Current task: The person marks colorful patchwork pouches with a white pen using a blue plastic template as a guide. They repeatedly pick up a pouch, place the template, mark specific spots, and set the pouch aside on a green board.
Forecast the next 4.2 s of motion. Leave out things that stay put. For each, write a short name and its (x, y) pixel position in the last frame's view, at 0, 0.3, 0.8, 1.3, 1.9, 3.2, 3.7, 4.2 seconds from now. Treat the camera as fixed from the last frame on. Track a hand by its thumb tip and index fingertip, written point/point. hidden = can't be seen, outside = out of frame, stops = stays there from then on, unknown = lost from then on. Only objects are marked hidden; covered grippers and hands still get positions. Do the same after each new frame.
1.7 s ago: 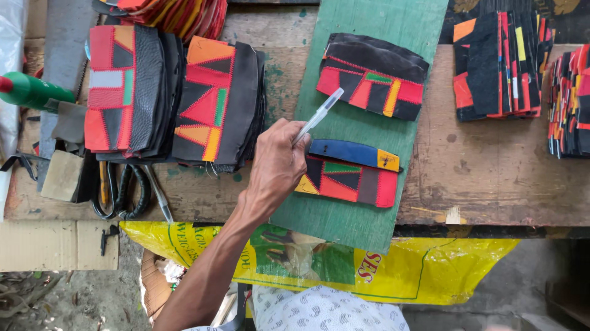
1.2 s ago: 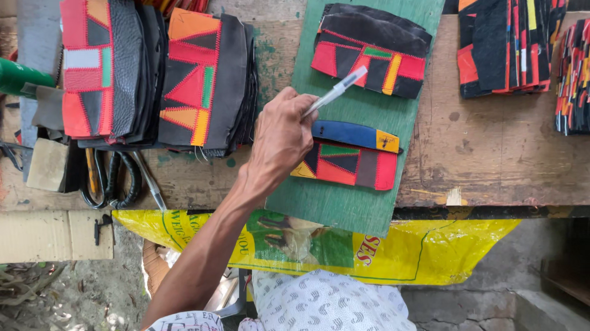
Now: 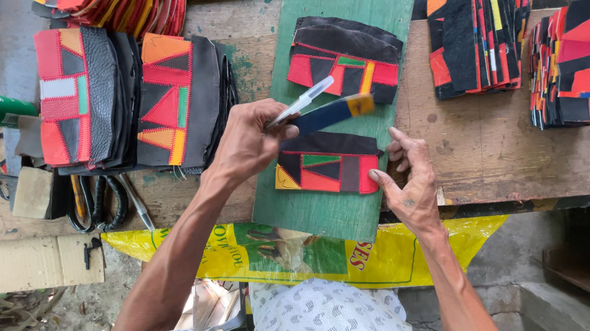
white pen: (303, 100) (314, 115) (317, 112) (321, 113) (329, 121) (334, 128) (330, 122) (334, 127)
blue template with yellow end: (327, 115) (328, 142) stops
right hand: (369, 174)/(391, 130) (368, 175)/(381, 139) (368, 175)/(375, 144) (368, 175)/(375, 146) (372, 173)/(373, 148) (371, 175)/(364, 151) (347, 178)/(334, 141) (343, 179)/(327, 138)

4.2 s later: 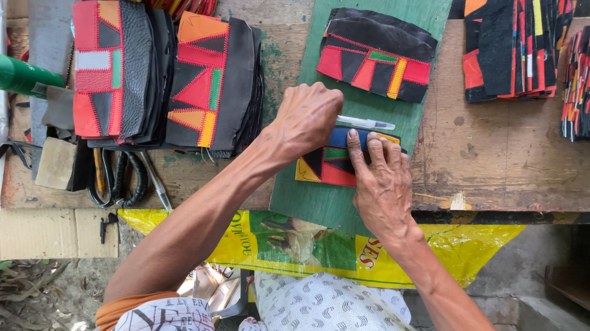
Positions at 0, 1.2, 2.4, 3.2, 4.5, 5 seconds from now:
white pen: (360, 122) (448, 118) (345, 99) (309, 107) (290, 148) (279, 107)
left hand: (325, 118)/(327, 114) (412, 140)/(416, 139) (351, 119)/(348, 113) (308, 126)/(310, 116) (300, 146)/(301, 134) (304, 129)/(304, 126)
right hand: (365, 176)/(353, 133) (342, 178)/(342, 147) (348, 174)/(333, 141) (348, 177)/(325, 137) stops

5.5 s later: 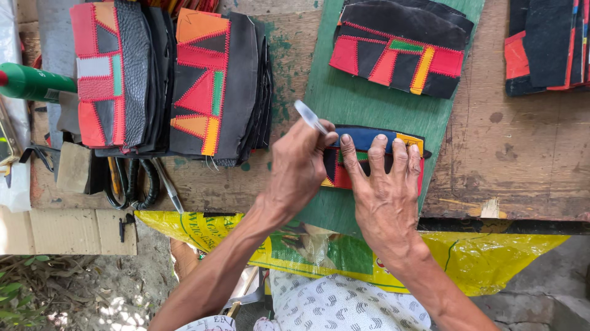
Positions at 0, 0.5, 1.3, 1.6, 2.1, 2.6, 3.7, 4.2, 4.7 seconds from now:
white pen: (313, 120) (347, 104) (428, 122) (378, 105) (281, 138) (312, 153) (406, 135) (345, 133) (297, 160)
blue template with yellow end: (373, 140) (380, 140) (367, 139) (396, 139) (464, 140) (468, 148) (472, 153) (472, 154) (429, 133)
left hand: (330, 135)/(327, 128) (362, 133)/(364, 121) (403, 149)/(414, 146) (388, 139)/(401, 124) (317, 141)/(320, 139) (329, 147)/(328, 140) (408, 162)/(410, 145) (341, 157)/(350, 146) (298, 176)/(296, 161)
right hand: (367, 176)/(346, 136) (357, 179)/(358, 138) (347, 179)/(349, 146) (369, 172)/(369, 138) (461, 154)/(477, 149) (459, 164)/(472, 163) (459, 170)/(474, 165) (445, 171)/(465, 152) (401, 173)/(423, 149)

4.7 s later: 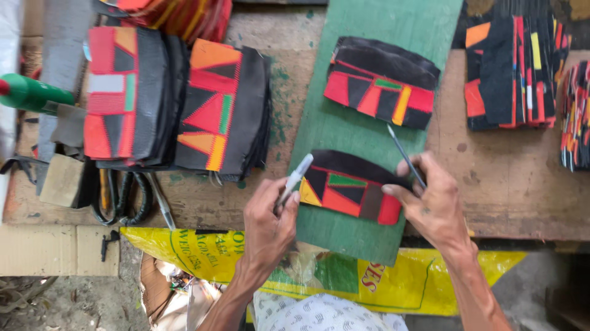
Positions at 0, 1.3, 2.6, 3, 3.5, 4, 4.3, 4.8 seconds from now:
white pen: (294, 180) (266, 71) (289, 128) (284, 116) (351, 130) (353, 117) stops
blue template with yellow end: (407, 160) (452, 125) (377, 157) (374, 157) (369, 158) (354, 151) stops
patchwork pouch with yellow corner and brown stripe: (353, 188) (382, 86) stops
left hand: (294, 194)/(292, 181) (211, 78)/(213, 67) (283, 147)/(282, 138) (273, 142)/(275, 126) (339, 153)/(337, 141) (336, 142)/(337, 135) stops
right hand: (384, 194)/(403, 174) (444, 152)/(442, 128) (398, 166)/(404, 154) (395, 167)/(401, 155) (384, 159)/(386, 149) (388, 191)/(398, 186) (389, 196)/(399, 190) (389, 197)/(401, 194)

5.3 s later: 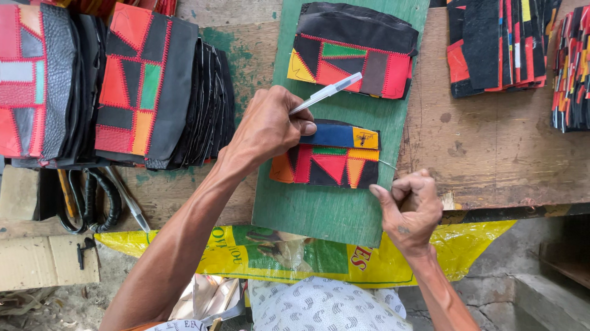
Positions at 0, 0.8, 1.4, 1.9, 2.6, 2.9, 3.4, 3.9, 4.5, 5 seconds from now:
white pen: (324, 94) (325, 94) (325, 94) (324, 101) (328, 106) (331, 110) (336, 114) (336, 113) (338, 116) (336, 108)
left hand: (309, 127)/(309, 118) (309, 128)/(307, 118) (310, 128)/(308, 118) (292, 130)/(299, 119) (289, 128)/(297, 121) (289, 127)/(297, 123) (295, 132)/(298, 123) (294, 130)/(296, 123) (292, 129)/(298, 123) (298, 124)/(302, 110)
right hand: (375, 187)/(401, 188) (374, 179)/(382, 166) (372, 180)/(370, 151) (375, 181)/(369, 149) (377, 180)/(370, 149) (378, 181)/(370, 150) (397, 153)/(378, 144) (379, 149)/(376, 143) (376, 149)/(374, 145) (339, 168)/(325, 131)

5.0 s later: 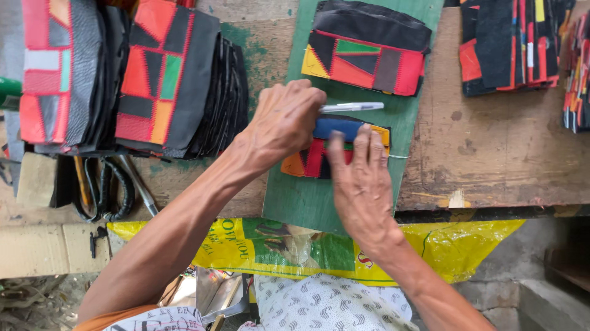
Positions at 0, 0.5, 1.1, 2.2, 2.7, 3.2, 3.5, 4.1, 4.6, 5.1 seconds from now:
white pen: (348, 108) (419, 34) (442, 109) (416, 87) (386, 81) (277, 95) (276, 93) (275, 118) (279, 137) (257, 111)
left hand: (311, 122)/(316, 108) (406, 87)/(395, 93) (403, 132)/(411, 127) (399, 118)/(393, 111) (379, 114)/(381, 108) (298, 113)/(299, 107) (296, 115)/(294, 109) (303, 122)/(307, 112) (286, 136)/(289, 123) (289, 127)/(287, 122)
right hand: (350, 167)/(337, 130) (337, 171)/(327, 137) (329, 170)/(327, 131) (334, 175)/(334, 143) (338, 177)/(326, 142) (341, 173)/(317, 131) stops

